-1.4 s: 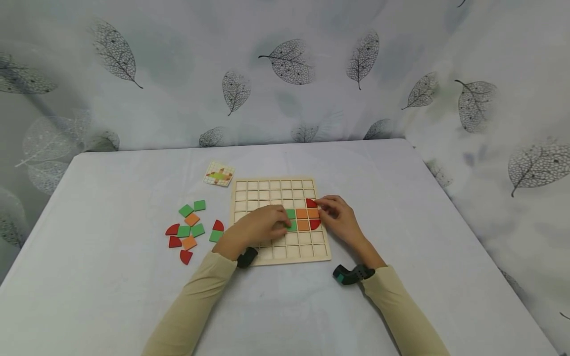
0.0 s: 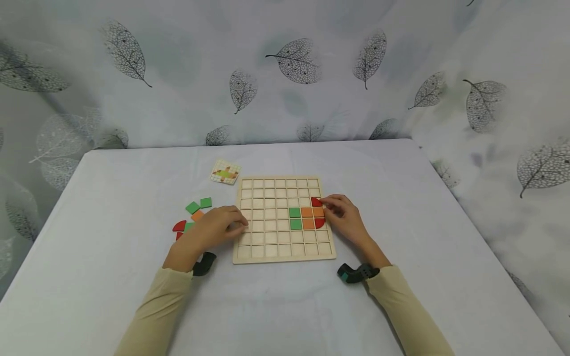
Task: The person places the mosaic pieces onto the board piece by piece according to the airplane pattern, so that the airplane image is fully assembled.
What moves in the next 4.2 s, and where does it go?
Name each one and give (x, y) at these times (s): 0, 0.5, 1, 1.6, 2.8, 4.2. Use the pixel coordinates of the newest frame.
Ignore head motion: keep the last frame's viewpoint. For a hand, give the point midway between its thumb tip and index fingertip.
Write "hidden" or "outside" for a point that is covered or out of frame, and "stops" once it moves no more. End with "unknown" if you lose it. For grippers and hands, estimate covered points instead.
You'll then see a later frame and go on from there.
green square tile: hidden (221, 231) (221, 233) (223, 234) (243, 224) (281, 225)
left hand: (247, 229) (234, 232) (227, 236) (227, 237) (246, 226) (284, 226)

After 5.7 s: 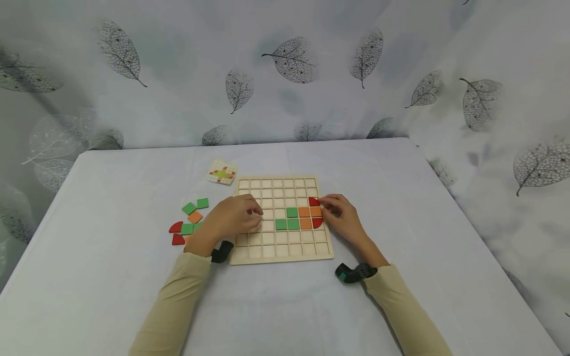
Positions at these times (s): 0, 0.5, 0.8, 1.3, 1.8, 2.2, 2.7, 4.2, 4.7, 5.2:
green square tile: (202, 203) (202, 203) (202, 203) (202, 203) (201, 205) (203, 207) (211, 205) (255, 209) (273, 212) (281, 214)
left hand: (262, 219) (248, 213) (240, 209) (220, 207) (210, 206) (208, 206) (214, 206) (259, 210) (276, 213) (284, 216)

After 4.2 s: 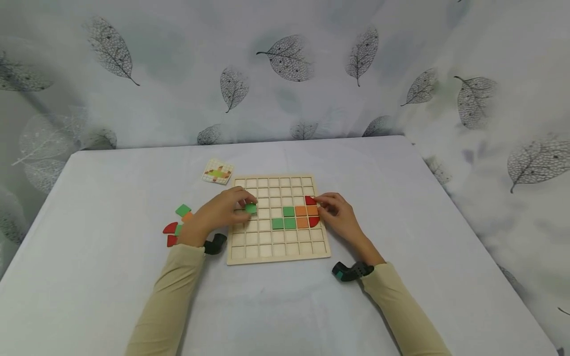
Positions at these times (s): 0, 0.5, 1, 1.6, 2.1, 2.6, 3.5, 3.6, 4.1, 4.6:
green square tile: (251, 209) (269, 212) (277, 213) stops
left hand: (255, 210) (272, 212) (280, 215) (279, 215) (269, 212) (254, 214) (214, 212) (210, 213) (195, 218) (195, 219)

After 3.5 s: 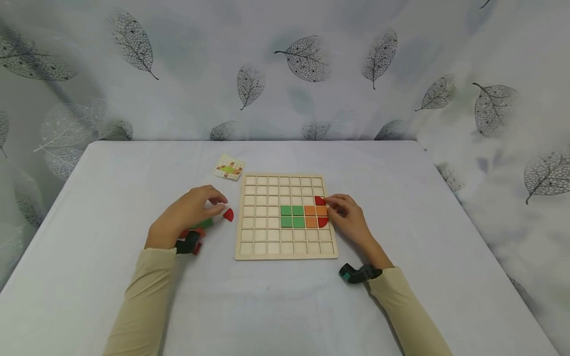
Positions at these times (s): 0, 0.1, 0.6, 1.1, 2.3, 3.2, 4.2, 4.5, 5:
orange square tile: (201, 212) (201, 212) (202, 212) (204, 211) (217, 209) (244, 216) (270, 226) (274, 228) (282, 232)
left hand: (226, 208) (222, 208) (207, 212) (207, 213) (222, 212) (248, 218) (274, 227) (279, 229) (286, 233)

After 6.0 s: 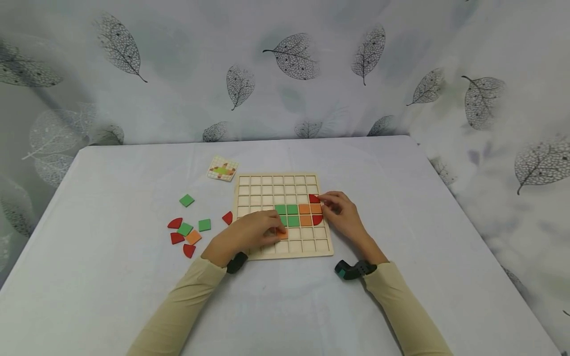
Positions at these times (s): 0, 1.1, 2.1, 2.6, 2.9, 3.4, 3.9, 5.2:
red quarter-circle tile: (228, 218) hidden (227, 214) (231, 211) (236, 214) (244, 221) (250, 226) (270, 235)
left hand: (285, 238) (241, 220) (228, 218) (233, 215) (239, 219) (246, 224) (253, 228) (271, 236)

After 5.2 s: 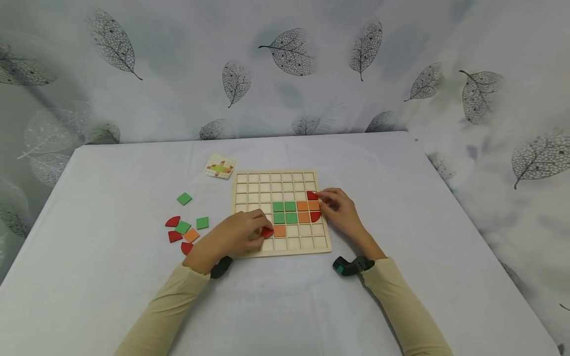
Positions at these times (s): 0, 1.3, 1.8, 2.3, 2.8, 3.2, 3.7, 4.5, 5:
red quarter-circle tile: (267, 232) (280, 242) stops
left hand: (269, 233) (282, 244) (282, 247) (282, 245) (274, 242) (256, 236) (233, 232) (202, 236) (196, 237)

